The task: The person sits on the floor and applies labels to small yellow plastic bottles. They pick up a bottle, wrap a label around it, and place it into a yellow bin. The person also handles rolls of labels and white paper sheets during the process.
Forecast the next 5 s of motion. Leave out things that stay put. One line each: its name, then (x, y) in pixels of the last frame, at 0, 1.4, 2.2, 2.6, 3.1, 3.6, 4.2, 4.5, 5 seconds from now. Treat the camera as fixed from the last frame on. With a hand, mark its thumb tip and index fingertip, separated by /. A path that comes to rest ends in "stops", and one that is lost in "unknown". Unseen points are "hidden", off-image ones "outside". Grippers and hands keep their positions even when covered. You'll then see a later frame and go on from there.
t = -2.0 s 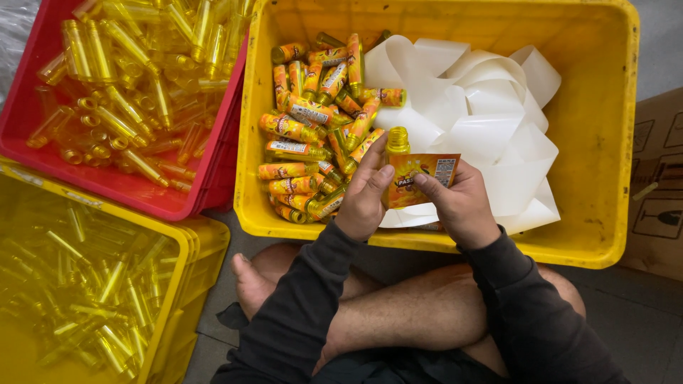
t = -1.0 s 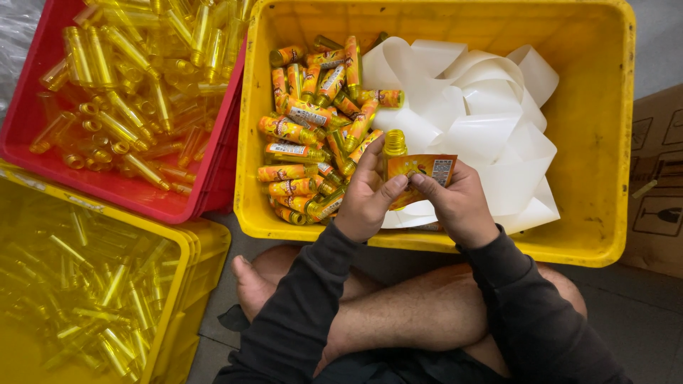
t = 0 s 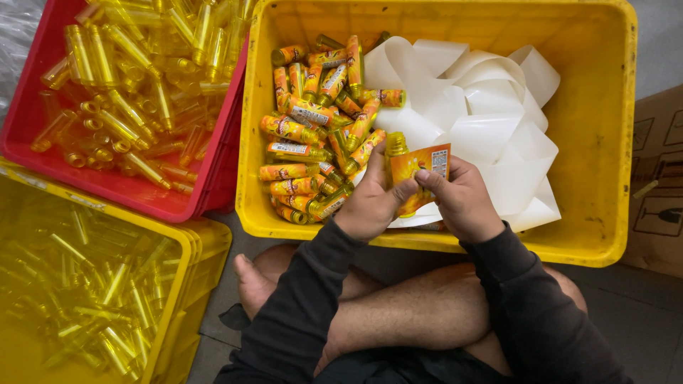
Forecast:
small yellow plastic bottle: (402, 171) (405, 168) (416, 172) (419, 169) (418, 173) (409, 177) (414, 177) (409, 176) (365, 133)
orange printed label: (420, 176) (425, 170) (424, 174) (424, 170) (424, 174) (418, 181) (422, 171) (416, 173) (371, 128)
left hand: (411, 186)/(397, 134) (393, 166)/(398, 134) (399, 172)/(408, 142) (395, 168)/(412, 148) (408, 181)/(407, 143) (405, 180)/(393, 163) (409, 191)/(395, 167) (401, 186)/(386, 165) (365, 149)/(351, 128)
right hand: (425, 171)/(419, 169) (429, 164)/(422, 163) (436, 162)/(424, 167) (431, 166)/(432, 173) (418, 183)/(428, 166) (404, 199)/(421, 169) (431, 181)/(435, 166) (422, 182)/(423, 163) (415, 174)/(423, 160)

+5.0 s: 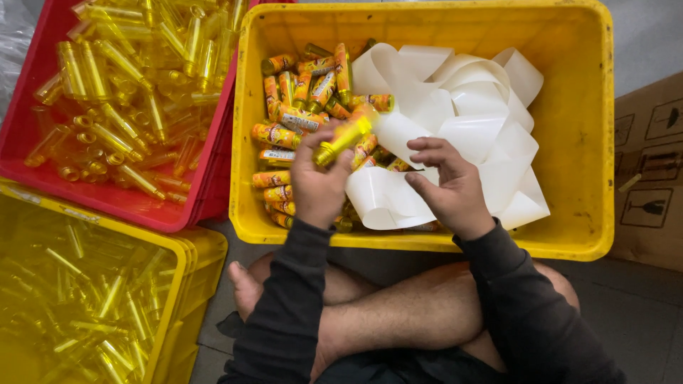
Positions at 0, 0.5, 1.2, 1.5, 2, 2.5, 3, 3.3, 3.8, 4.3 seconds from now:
orange printed label: (352, 129) (340, 122) stops
orange printed label: hidden hidden (385, 162) (358, 166) (360, 169) (377, 189) (395, 193) (399, 176) (419, 157) (419, 157)
orange printed label: hidden hidden hidden hidden hidden hidden (385, 229) (393, 221) (408, 206) (408, 206)
left hand: (352, 151)/(337, 131) (359, 157)/(355, 135) (379, 180)/(370, 149) (348, 171)/(315, 104) (348, 174)/(316, 107) (368, 193)/(355, 115) (385, 194)/(379, 130) (388, 182)/(370, 128) (408, 182)/(401, 152) (406, 179)/(401, 168)
right hand: (402, 174)/(409, 160) (386, 207)/(375, 174) (456, 146)/(486, 137) (390, 216)/(390, 170) (411, 186)/(414, 158) (490, 151)/(511, 144) (476, 125)/(479, 97) (438, 163)/(438, 154) (431, 156)/(431, 147) (438, 152)/(434, 146)

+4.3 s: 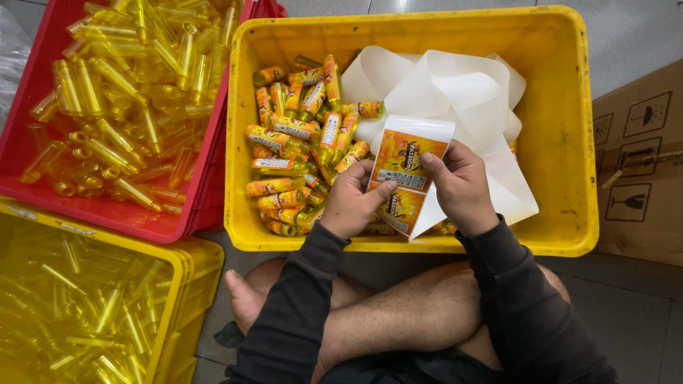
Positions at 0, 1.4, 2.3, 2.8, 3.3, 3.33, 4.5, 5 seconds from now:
orange printed label: (408, 162) hidden (312, 159) (220, 199) (136, 152) (132, 151) (323, 228) (457, 244)
small yellow plastic bottle: hidden hidden hidden hidden hidden hidden (202, 170) (165, 201)
left hand: (396, 184)/(391, 173) (377, 202)/(386, 152) (298, 166)/(265, 145) (203, 221)/(165, 187) (197, 168)/(191, 157) (202, 169)/(195, 160) (188, 171)/(180, 171) (153, 209)/(141, 195)
right hand: (425, 157)/(421, 151) (414, 171)/(409, 174) (415, 182)/(439, 142) (246, 189)/(251, 196) (136, 147)/(146, 141) (135, 146)/(145, 141) (334, 228)/(325, 208) (479, 252)/(464, 210)

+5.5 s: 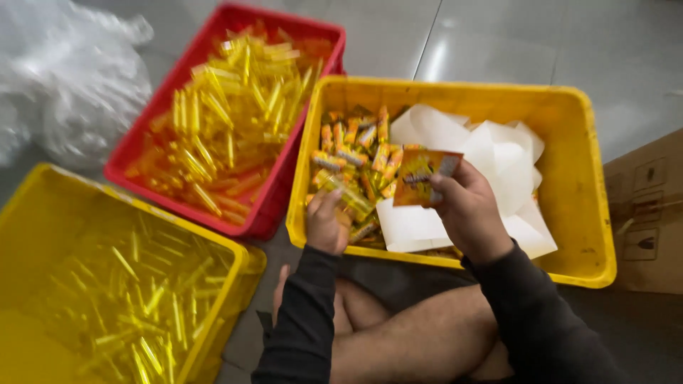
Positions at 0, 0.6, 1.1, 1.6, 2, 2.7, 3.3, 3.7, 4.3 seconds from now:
orange printed label: (426, 177) (414, 193) (414, 199) (414, 198) (410, 199) (412, 190) (416, 210) (416, 204) (413, 204)
small yellow plastic bottle: (346, 195) (376, 181) (383, 189) (386, 189) (384, 190) (388, 190) (382, 190) (387, 187) (389, 187)
left hand: (338, 191)/(337, 177) (376, 191)/(376, 171) (381, 195)/(381, 174) (385, 180)/(383, 171) (388, 185)/(382, 172) (385, 185)/(379, 176) (384, 190)/(386, 175) (387, 179)/(391, 173) (387, 178)/(394, 170)
right hand: (438, 181)/(432, 162) (416, 194)/(417, 181) (414, 200)/(416, 185) (408, 201)/(413, 188) (405, 202)/(410, 187) (419, 195)/(417, 181) (423, 203)/(420, 202) (418, 200)/(419, 196) (416, 201)/(417, 196)

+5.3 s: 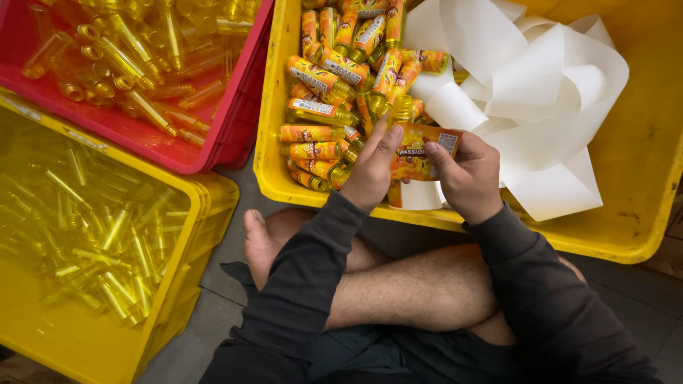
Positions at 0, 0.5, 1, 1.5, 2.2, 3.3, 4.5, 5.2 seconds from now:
white label backing strip: (523, 105) (523, 105) (523, 105) (523, 105) (523, 105) (523, 105) (509, 111) (512, 95)
small yellow plastic bottle: (399, 132) (400, 128) (410, 141) (406, 140) (406, 145) (425, 146) hidden hidden
left hand: (402, 127)/(402, 102) (385, 126)/(387, 98) (421, 180)/(416, 120) (419, 198)/(419, 123) (412, 162)/(421, 124) (421, 168)/(422, 140) (365, 138)/(363, 85) (427, 155)/(426, 127)
right hand: (430, 148)/(434, 144) (419, 153)/(425, 156) (458, 146)/(445, 157) (448, 156)/(436, 144) (450, 149)/(445, 163) (445, 143)/(441, 152) (415, 184)/(395, 150) (519, 105)/(536, 121)

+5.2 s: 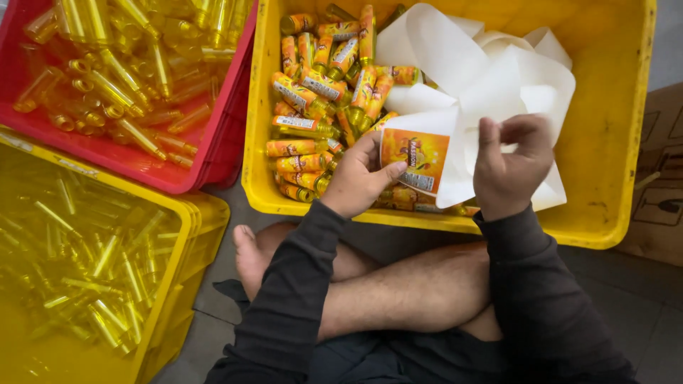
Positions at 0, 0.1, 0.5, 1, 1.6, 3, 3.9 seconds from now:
orange printed label: (413, 160) (413, 156) (428, 181) (407, 147) (424, 132) (455, 127) (122, 116)
left hand: (408, 167)/(405, 141) (404, 163)/(399, 126) (418, 188)/(418, 135) (401, 154)/(382, 108) (408, 167)/(398, 125) (366, 147)/(356, 110) (115, 158)/(84, 139)
right hand: (486, 116)/(503, 130) (466, 129)/(457, 143) (485, 107)/(510, 73) (425, 145)/(453, 107) (448, 121)/(459, 121) (463, 141)/(501, 135) (127, 110)/(142, 121)

